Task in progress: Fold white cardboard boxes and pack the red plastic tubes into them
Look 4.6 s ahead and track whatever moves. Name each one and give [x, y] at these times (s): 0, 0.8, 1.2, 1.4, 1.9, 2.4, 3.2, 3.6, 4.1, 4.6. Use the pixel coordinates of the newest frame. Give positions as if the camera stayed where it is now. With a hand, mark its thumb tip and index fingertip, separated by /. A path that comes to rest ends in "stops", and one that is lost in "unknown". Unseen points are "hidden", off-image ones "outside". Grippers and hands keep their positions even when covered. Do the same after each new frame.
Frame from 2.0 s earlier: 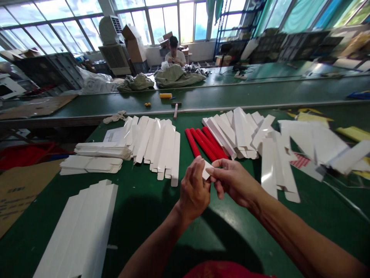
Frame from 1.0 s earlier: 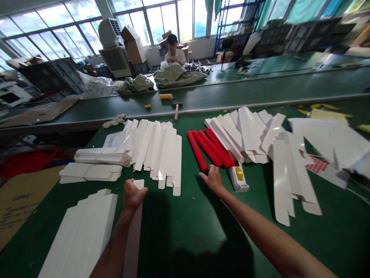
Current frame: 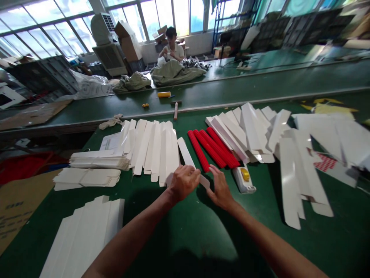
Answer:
white cardboard box: [188, 160] [179, 171] [188, 166] [198, 166] [207, 182] [213, 194] [204, 180] [205, 183] [207, 183] [201, 189]
bundle of red plastic tubes: [216, 148] [216, 148] [209, 139] [277, 93] [261, 94] [205, 126] [203, 177] [205, 178] hidden hidden
left hand: [197, 176]/[198, 175] [194, 171]/[175, 161] [204, 168]/[183, 156] [216, 175]/[190, 157] [236, 190]/[199, 169] [235, 196]/[205, 177] [226, 197]/[190, 172] [201, 187]/[203, 176] [210, 195]/[205, 173] [197, 191]/[202, 170]
right hand: [207, 185]/[209, 168] [193, 148]/[195, 151] [206, 137]/[206, 142] [276, 103]/[252, 108] [242, 173]/[237, 157] [221, 194]/[224, 179] [215, 180]/[201, 173] [209, 176]/[205, 168] [220, 186]/[206, 167] [196, 196]/[197, 171]

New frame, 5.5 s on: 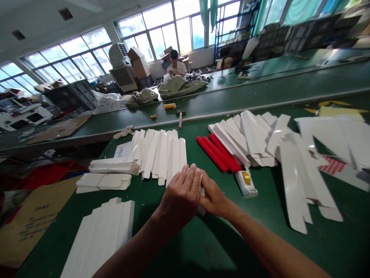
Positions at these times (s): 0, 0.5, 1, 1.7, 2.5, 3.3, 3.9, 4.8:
white cardboard box: [202, 194] [210, 195] [209, 196] [202, 193] [196, 183] [196, 194] [156, 219] [133, 221]
left hand: [195, 187]/[199, 173] [201, 189]/[207, 178] [202, 191]/[207, 179] [197, 192]/[203, 180] [200, 185]/[201, 172] [200, 207]/[202, 183] [159, 187]/[146, 179] [160, 193]/[158, 185]
right hand: [191, 192]/[189, 174] [247, 179]/[244, 174] [249, 181]/[248, 186] [248, 192]/[255, 197] [208, 180]/[208, 186] [200, 188]/[205, 191] [213, 184]/[215, 177] [221, 167]/[228, 159]

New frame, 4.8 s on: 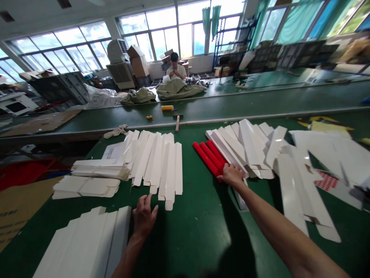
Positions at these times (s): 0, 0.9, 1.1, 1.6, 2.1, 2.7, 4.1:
white cardboard box: [169, 175] [169, 175] [168, 176] [207, 204] [194, 188] [194, 190] [222, 221]
bundle of red plastic tubes: [213, 158] [213, 158] [213, 158] [213, 158] [213, 158] [226, 163] [242, 146]
left hand: [151, 204]/[150, 195] [164, 196]/[168, 184] [163, 189]/[168, 181] [202, 214]/[194, 196] [201, 189]/[187, 177] [208, 192]/[196, 181] [232, 205]/[210, 182]
right hand: [219, 176]/[226, 168] [195, 203]/[194, 198] [194, 202]/[192, 191] [191, 218]/[194, 186] [212, 167]/[212, 164] [226, 156]/[223, 164] [232, 205]/[225, 190]

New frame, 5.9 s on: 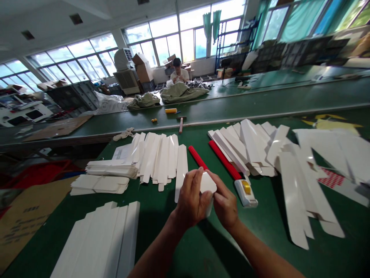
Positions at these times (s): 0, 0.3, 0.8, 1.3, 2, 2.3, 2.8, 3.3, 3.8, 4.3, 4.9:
white cardboard box: [208, 189] [206, 190] [204, 187] [210, 193] [210, 194] [214, 199] [213, 199] [213, 199] [201, 195] [202, 191] [202, 192]
left hand: [207, 193]/[203, 169] [203, 187]/[206, 171] [205, 185]/[209, 175] [207, 192]/[210, 175] [204, 188]/[210, 176] [208, 192]/[213, 181] [207, 192]/[213, 181] [206, 191]/[213, 179] [201, 191]/[207, 177] [207, 196]/[197, 172] [205, 203]/[208, 184]
right hand: [215, 193]/[206, 175] [197, 196]/[202, 175] [198, 196]/[201, 175] [199, 198]/[200, 184] [257, 189]/[253, 187] [253, 194]/[252, 198] [250, 191]/[249, 194] [252, 202]/[258, 209] [240, 203]/[247, 206] [208, 190]/[208, 194] [207, 187]/[212, 184]

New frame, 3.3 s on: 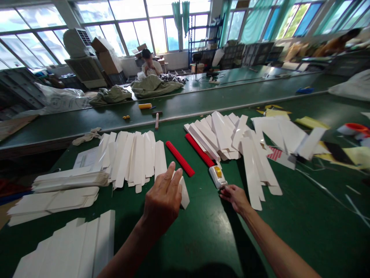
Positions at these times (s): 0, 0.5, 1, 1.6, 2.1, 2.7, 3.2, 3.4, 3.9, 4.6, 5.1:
white cardboard box: [182, 191] [169, 190] [168, 186] [169, 187] [147, 220] [107, 239] stops
white cardboard box: [160, 160] [160, 160] [160, 160] [160, 160] [160, 160] [160, 160] [173, 176] [171, 179] [159, 184] [172, 173] [178, 174]
bundle of red plastic tubes: [180, 158] [180, 158] [180, 158] [180, 158] [180, 158] [180, 158] [180, 158] [180, 158] [180, 158] [203, 129] [249, 98]
left hand: [177, 184]/[182, 171] [172, 185]/[177, 170] [178, 189]/[165, 167] [176, 196]/[178, 176] [152, 189]/[133, 175] [143, 200]/[153, 187] [154, 177]/[161, 178] [156, 171]/[158, 171] [162, 175]/[147, 159] [177, 173]/[167, 160] [184, 180]/[168, 160]
right hand: [222, 184]/[227, 188] [212, 187]/[217, 188] [175, 183]/[177, 187] [174, 181]/[182, 176] [173, 217]/[171, 200] [176, 195]/[175, 187] [175, 194]/[175, 161] [170, 190]/[172, 184] [169, 170]/[169, 175] [202, 134]/[195, 138] [191, 163]/[185, 149]

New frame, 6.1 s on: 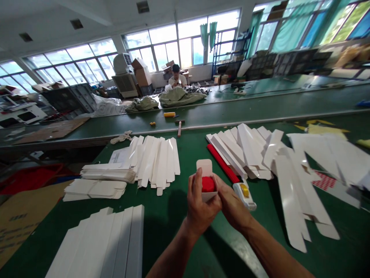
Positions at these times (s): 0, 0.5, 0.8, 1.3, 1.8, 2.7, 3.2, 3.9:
white cardboard box: [207, 188] [211, 188] [210, 186] [212, 189] [208, 187] [216, 195] [214, 198] [212, 198]
left hand: [212, 188]/[201, 169] [202, 178]/[196, 163] [208, 180]/[209, 169] [213, 192]/[214, 173] [212, 184]/[214, 169] [213, 189]/[219, 174] [213, 191]/[220, 177] [211, 192]/[217, 176]
right hand: [217, 178]/[206, 171] [215, 177]/[208, 170] [216, 178]/[212, 177] [218, 195]/[215, 173] [202, 193]/[209, 170] [208, 204]/[205, 176] [252, 195]/[252, 201] [251, 205]/[258, 211]

